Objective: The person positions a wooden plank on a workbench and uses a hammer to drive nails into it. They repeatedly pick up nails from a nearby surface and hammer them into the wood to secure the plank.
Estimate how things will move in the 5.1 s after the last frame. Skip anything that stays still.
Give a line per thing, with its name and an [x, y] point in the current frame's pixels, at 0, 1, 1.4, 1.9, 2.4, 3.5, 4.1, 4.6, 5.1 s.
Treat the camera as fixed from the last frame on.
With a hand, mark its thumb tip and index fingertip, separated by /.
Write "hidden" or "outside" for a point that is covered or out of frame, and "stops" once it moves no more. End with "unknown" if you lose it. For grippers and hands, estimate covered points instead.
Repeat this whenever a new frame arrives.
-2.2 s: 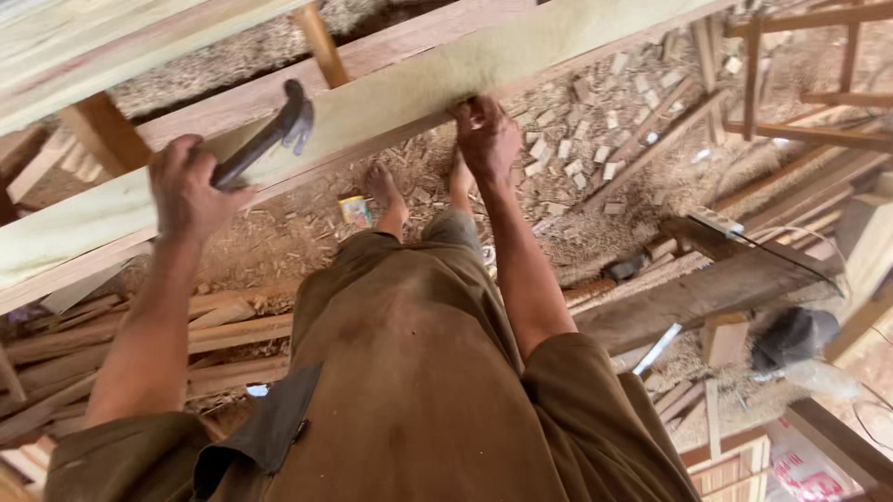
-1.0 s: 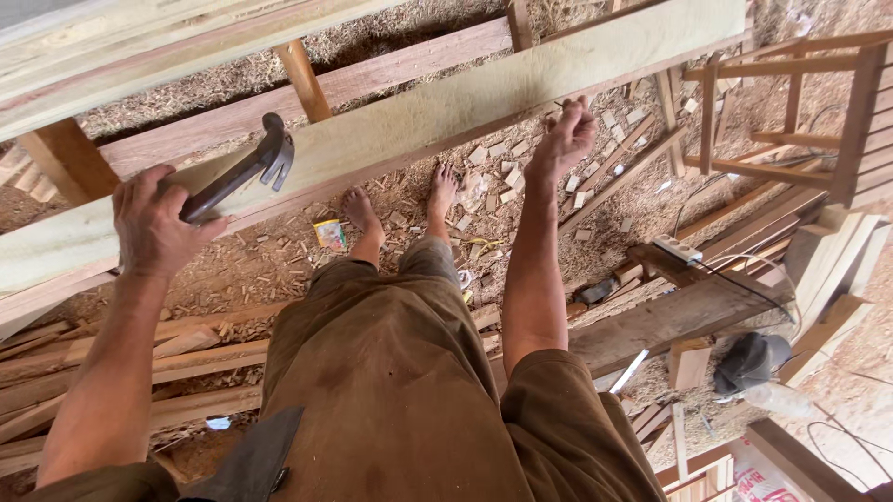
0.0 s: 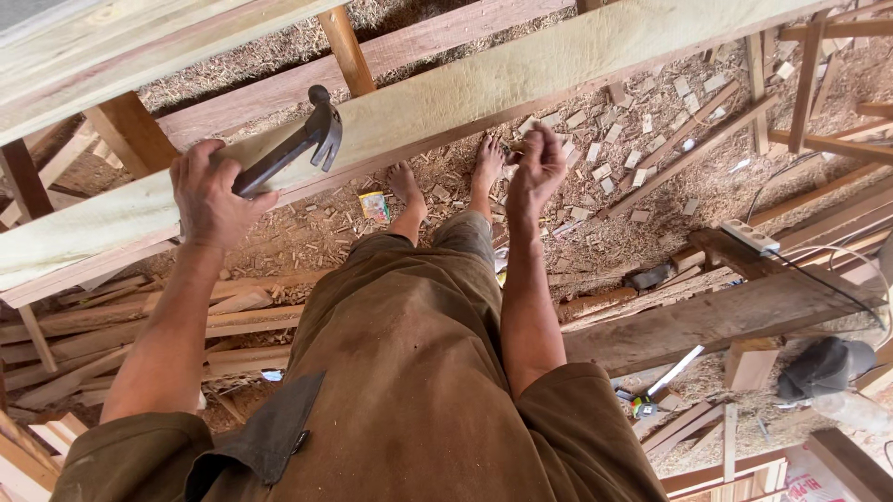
claw hammer: [289, 149] [312, 150] [379, 169] [386, 168] [430, 161] [433, 160] [419, 168] [398, 189] [415, 197]
small metal nail: [518, 152] [478, 121] [478, 121] [475, 120] hidden hidden hidden hidden hidden
left hand: [272, 189]/[241, 179] [298, 190]/[274, 194] [358, 205]/[327, 202] [364, 205]/[337, 202] [396, 197]/[372, 183] [396, 190]/[377, 182] [391, 200]/[370, 198] [376, 223]/[356, 220] [395, 232]/[378, 224]
right hand: [536, 131]/[530, 127] [481, 123]/[482, 121] [477, 124]/[481, 122] [475, 124]/[480, 122] [472, 136]/[480, 127] [470, 134]/[479, 126] [474, 130]/[479, 125] [533, 105]/[562, 24] [550, 88]/[567, 10]

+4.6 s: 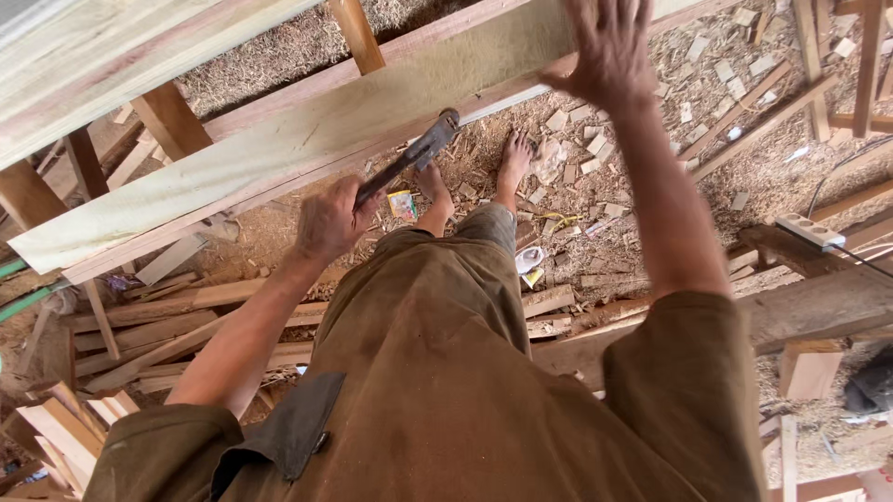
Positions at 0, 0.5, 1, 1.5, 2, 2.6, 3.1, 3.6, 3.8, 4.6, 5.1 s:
claw hammer: [402, 163] [419, 172] [412, 179] [393, 159] [482, 66] [441, 17] [409, 97] [413, 117] [426, 120] [451, 150] [435, 128]
long pale wooden plank: [380, 105] [393, 100] [398, 95] [398, 95] [412, 92] [354, 60] [303, 77] [316, 77] stops
left hand: [380, 196]/[362, 194] [399, 207]/[384, 200] [400, 217]/[384, 219] [386, 194]/[372, 203] [433, 117]/[418, 90] [407, 64]/[387, 39] [385, 149]/[364, 140] [396, 169]/[372, 162] [405, 161]/[382, 165] [416, 170]/[399, 170] [415, 162]/[402, 162]
right hand: [543, 81]/outside [559, 61]/outside [473, 111]/[484, 103] [498, 94]/[497, 91] [582, 70]/[581, 80] [503, 72]/[504, 71] [491, 88]/[487, 90] [488, 90]/[486, 90] [485, 94]/[487, 94] [481, 102]/[490, 96] [517, 81]/[542, 53]

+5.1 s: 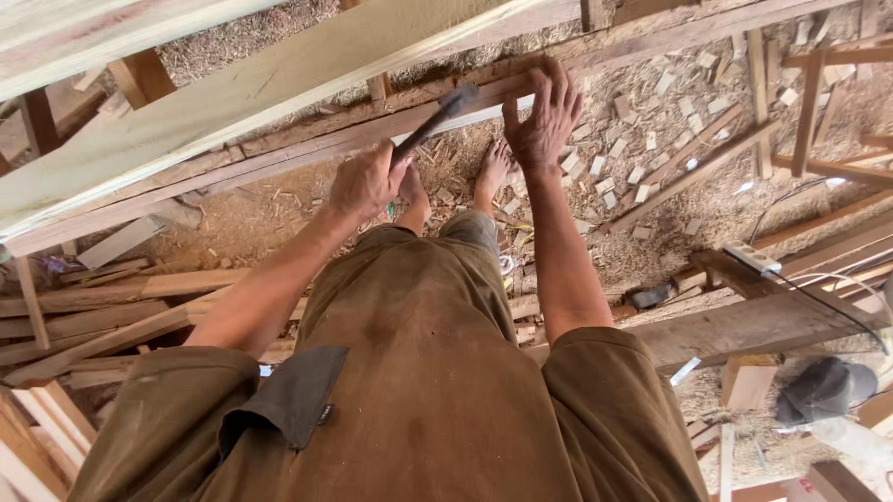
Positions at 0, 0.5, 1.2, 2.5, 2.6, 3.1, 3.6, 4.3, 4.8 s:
claw hammer: [428, 127] [420, 140] [436, 139] [357, 73] [369, 92] [380, 96] [400, 105] [403, 164] [386, 202]
long pale wooden plank: [335, 56] [335, 56] [374, 38] [438, 67] [442, 80] [447, 78] [449, 84] [380, 113] [368, 108]
left hand: [407, 158]/[393, 158] [406, 172]/[392, 167] [428, 181]/[416, 177] [341, 134]/[319, 116] [345, 136]/[327, 115] [359, 134]/[341, 106] [395, 143]/[372, 144] [406, 197]/[390, 201] [402, 234]/[387, 245]
right hand: [508, 92]/[533, 68] [518, 76]/[547, 38] [526, 25]/outside [532, 88]/outside [542, 90]/outside [554, 88]/[559, 2] [540, 98]/[540, 9] [526, 100]/[520, 13] [524, 103]/[512, 21]

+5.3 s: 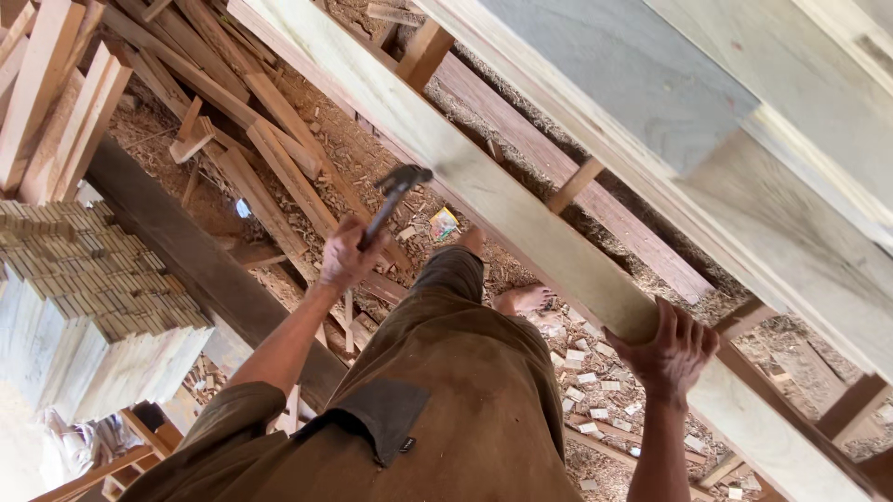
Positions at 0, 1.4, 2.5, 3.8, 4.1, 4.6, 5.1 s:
claw hammer: [389, 204] [458, 145] [500, 190] [536, 303] [538, 302] [535, 313] [526, 331]
long pale wooden plank: [516, 216] [538, 231] [551, 238] [566, 245] stops
left hand: [388, 235]/[374, 242] [422, 168]/[421, 143] [462, 199]/[470, 177] [505, 304]/[507, 285] [507, 302]/[512, 283] [509, 306]/[517, 284] [508, 312]/[516, 293]
right hand: [613, 330]/[659, 302] [616, 341]/[692, 320] [644, 357]/[727, 365] [659, 370]/[753, 374] [660, 368]/[755, 375] stops

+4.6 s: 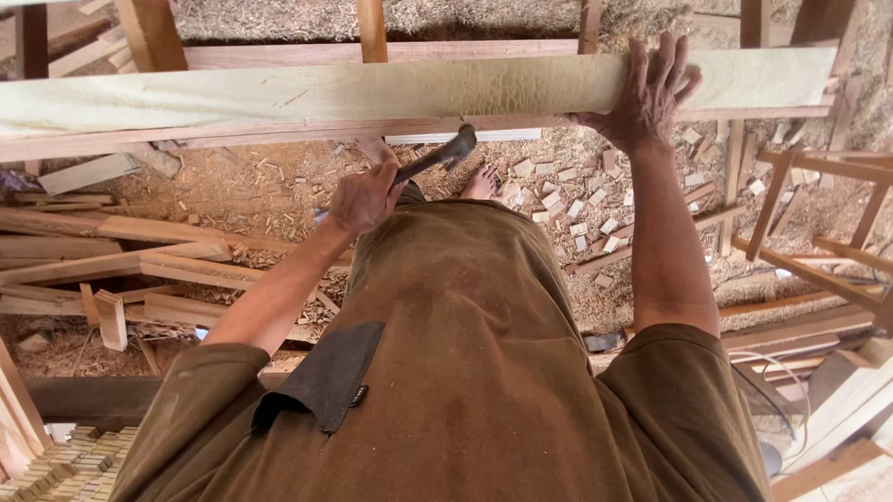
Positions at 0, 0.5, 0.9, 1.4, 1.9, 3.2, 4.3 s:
claw hammer: [428, 160] [435, 182] [430, 162] [419, 159] [404, 175] [273, 75] [270, 74]
left hand: [402, 175]/[393, 151] [404, 178]/[398, 159] [402, 178]/[395, 167] [398, 183]/[389, 172] [384, 196]/[373, 194] [264, 94]/[243, 105] [263, 93]/[243, 106]
right hand: [579, 118]/[639, 44] [579, 123]/[639, 48] [578, 122]/[635, 47] [569, 130]/[614, 45] [550, 130]/[590, 53] [717, 101]/[739, 98] [675, 102]/[705, 106]

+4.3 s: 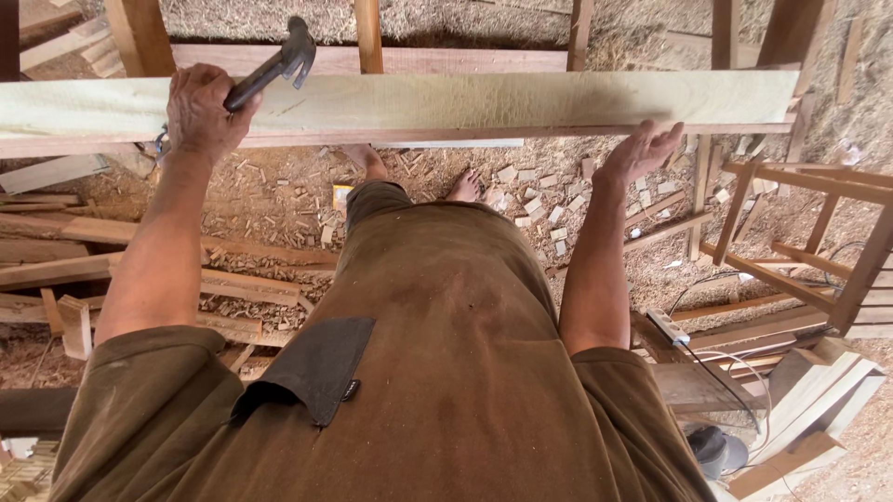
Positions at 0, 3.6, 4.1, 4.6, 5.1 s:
claw hammer: [265, 74] [424, 166] [425, 163] [353, 146] [311, 80]
long pale wooden plank: [398, 102] hidden [405, 94] [404, 97] [364, 100]
left hand: [258, 93]/[236, 106] [409, 188]/[397, 186] [411, 185]/[395, 188] [352, 174]/[341, 184] [323, 135]/[289, 111]

